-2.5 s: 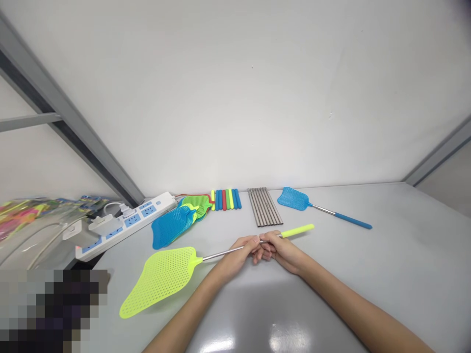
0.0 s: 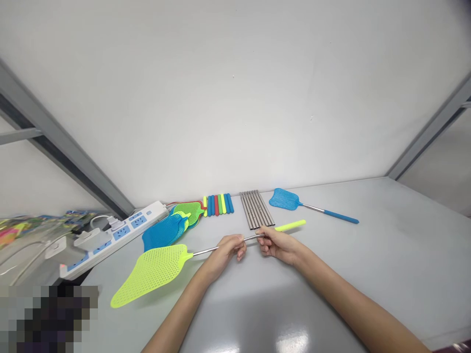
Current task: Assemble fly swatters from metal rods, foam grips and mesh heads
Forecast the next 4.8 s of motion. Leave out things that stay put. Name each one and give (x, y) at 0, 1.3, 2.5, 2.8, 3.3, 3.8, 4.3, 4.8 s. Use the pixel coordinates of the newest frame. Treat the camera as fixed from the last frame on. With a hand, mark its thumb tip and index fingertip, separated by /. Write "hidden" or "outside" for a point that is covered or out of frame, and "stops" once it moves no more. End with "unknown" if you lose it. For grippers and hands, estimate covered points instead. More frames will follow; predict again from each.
neon yellow telescopic fly swatter: (210, 250) (209, 245) (208, 244) (207, 244) (207, 242) (206, 241) (206, 241) (212, 242)
left hand: (244, 236)/(241, 254) (237, 235)/(232, 250) (235, 234)/(230, 250) stops
right hand: (258, 232)/(264, 239) (261, 229)/(268, 234) (262, 227)/(270, 232) (262, 227)/(270, 233) (264, 227)/(272, 233) (265, 226)/(274, 232) stops

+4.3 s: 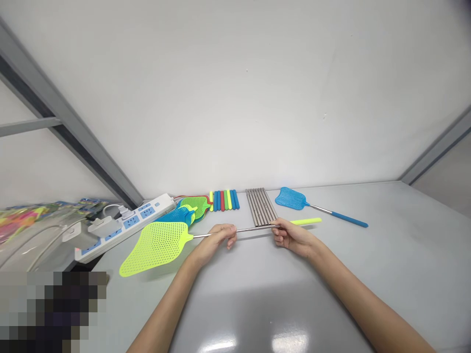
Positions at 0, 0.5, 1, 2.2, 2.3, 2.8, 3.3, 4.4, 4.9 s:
neon yellow telescopic fly swatter: (212, 234) (218, 236) (216, 242) (215, 250) (213, 248) (214, 247) (214, 243) (217, 241) (218, 241)
left hand: (236, 228)/(232, 244) (239, 228)/(233, 242) (250, 236)/(248, 241) (253, 237)/(256, 257) (248, 233)/(254, 256) (245, 229)/(256, 258) (249, 233)/(241, 251) (238, 223)/(236, 249) (238, 223)/(235, 248)
right hand: (273, 223)/(281, 229) (275, 224)/(283, 230) (271, 223)/(271, 238) (262, 234)/(263, 256) (260, 235)/(263, 257) (260, 235)/(266, 254) (262, 232)/(275, 246) (266, 229)/(278, 239) (268, 228)/(279, 238)

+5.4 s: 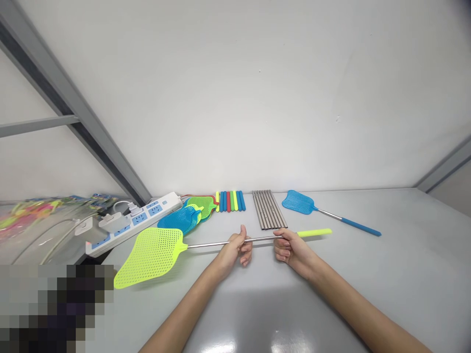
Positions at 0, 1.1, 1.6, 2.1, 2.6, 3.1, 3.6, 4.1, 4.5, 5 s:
neon yellow telescopic fly swatter: (224, 243) (223, 241) (223, 240) (222, 239) (222, 239) (221, 238) (225, 233) (213, 240) (215, 233) (208, 240)
left hand: (243, 225)/(242, 251) (243, 224)/(239, 249) (242, 224)/(238, 249) (242, 224)/(236, 247) (241, 222)/(234, 247) (240, 222)/(233, 246) (246, 224)/(237, 246) (271, 231)/(266, 254) (269, 225)/(272, 248) (255, 220)/(262, 237)
right hand: (276, 232)/(289, 242) (280, 230)/(290, 238) (281, 229)/(292, 238) (283, 228)/(293, 237) (284, 228)/(294, 235) (286, 227)/(295, 234) (283, 228)/(294, 241) (274, 232)/(283, 251) (275, 229)/(281, 245) (274, 225)/(276, 236)

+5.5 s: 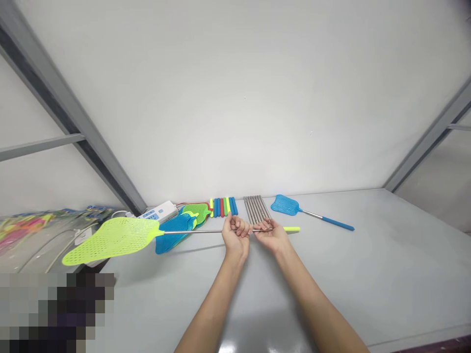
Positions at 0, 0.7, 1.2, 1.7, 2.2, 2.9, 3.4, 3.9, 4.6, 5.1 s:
neon yellow telescopic fly swatter: (200, 231) (200, 242) (201, 242) (203, 241) (201, 234) (194, 237) (195, 237) (190, 247) (189, 248) (192, 237)
left hand: (230, 212)/(238, 228) (229, 219)/(232, 235) (228, 219)/(230, 235) (226, 219)/(230, 235) (223, 218)/(230, 224) (220, 218)/(228, 222) (224, 218)/(230, 222) (256, 223)/(252, 237) (261, 228)/(258, 245) (259, 230)/(254, 244)
right hand: (268, 220)/(273, 223) (279, 218)/(281, 228) (281, 218)/(282, 228) (282, 218)/(284, 229) (278, 217)/(277, 225) (267, 219)/(266, 230) (266, 220)/(266, 231) (271, 218)/(271, 231) (265, 224)/(260, 227) (262, 228)/(256, 229)

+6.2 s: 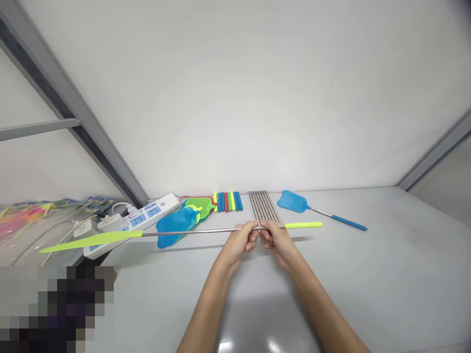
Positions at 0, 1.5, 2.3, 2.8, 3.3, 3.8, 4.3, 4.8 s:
neon yellow telescopic fly swatter: (195, 232) (187, 228) (183, 238) (184, 239) (182, 239) (182, 237) (185, 235) (186, 236)
left hand: (257, 222)/(252, 241) (256, 218)/(251, 239) (265, 222)/(261, 242) (266, 223)/(268, 242) (269, 224)/(267, 240) (261, 222)/(259, 241) (254, 218)/(259, 240) (253, 219)/(256, 236)

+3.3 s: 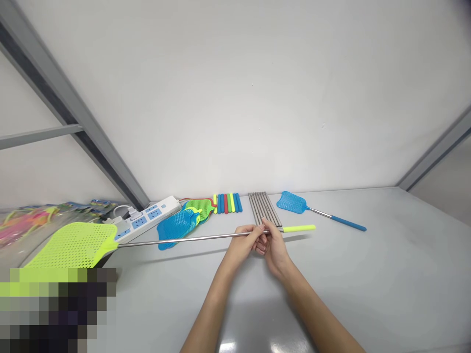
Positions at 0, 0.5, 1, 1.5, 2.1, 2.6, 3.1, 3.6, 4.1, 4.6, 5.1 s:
neon yellow telescopic fly swatter: (181, 240) (180, 239) (183, 237) (184, 237) (184, 237) (183, 236) (180, 236) (177, 235) (175, 234) stops
left hand: (266, 225)/(265, 241) (258, 223)/(257, 242) (252, 219)/(257, 241) (251, 220)/(254, 237) (251, 222)/(249, 232) (252, 222)/(247, 233) (249, 222)/(243, 233) (245, 223)/(239, 236) (240, 222)/(234, 236) (239, 222)/(231, 237) (239, 223)/(230, 237)
right hand: (263, 222)/(266, 241) (260, 223)/(263, 241) (261, 224)/(267, 239) (264, 224)/(270, 234) (267, 223)/(273, 231) (267, 222)/(274, 230) (271, 220)/(278, 229) (272, 220)/(280, 229) (273, 219)/(283, 229) stops

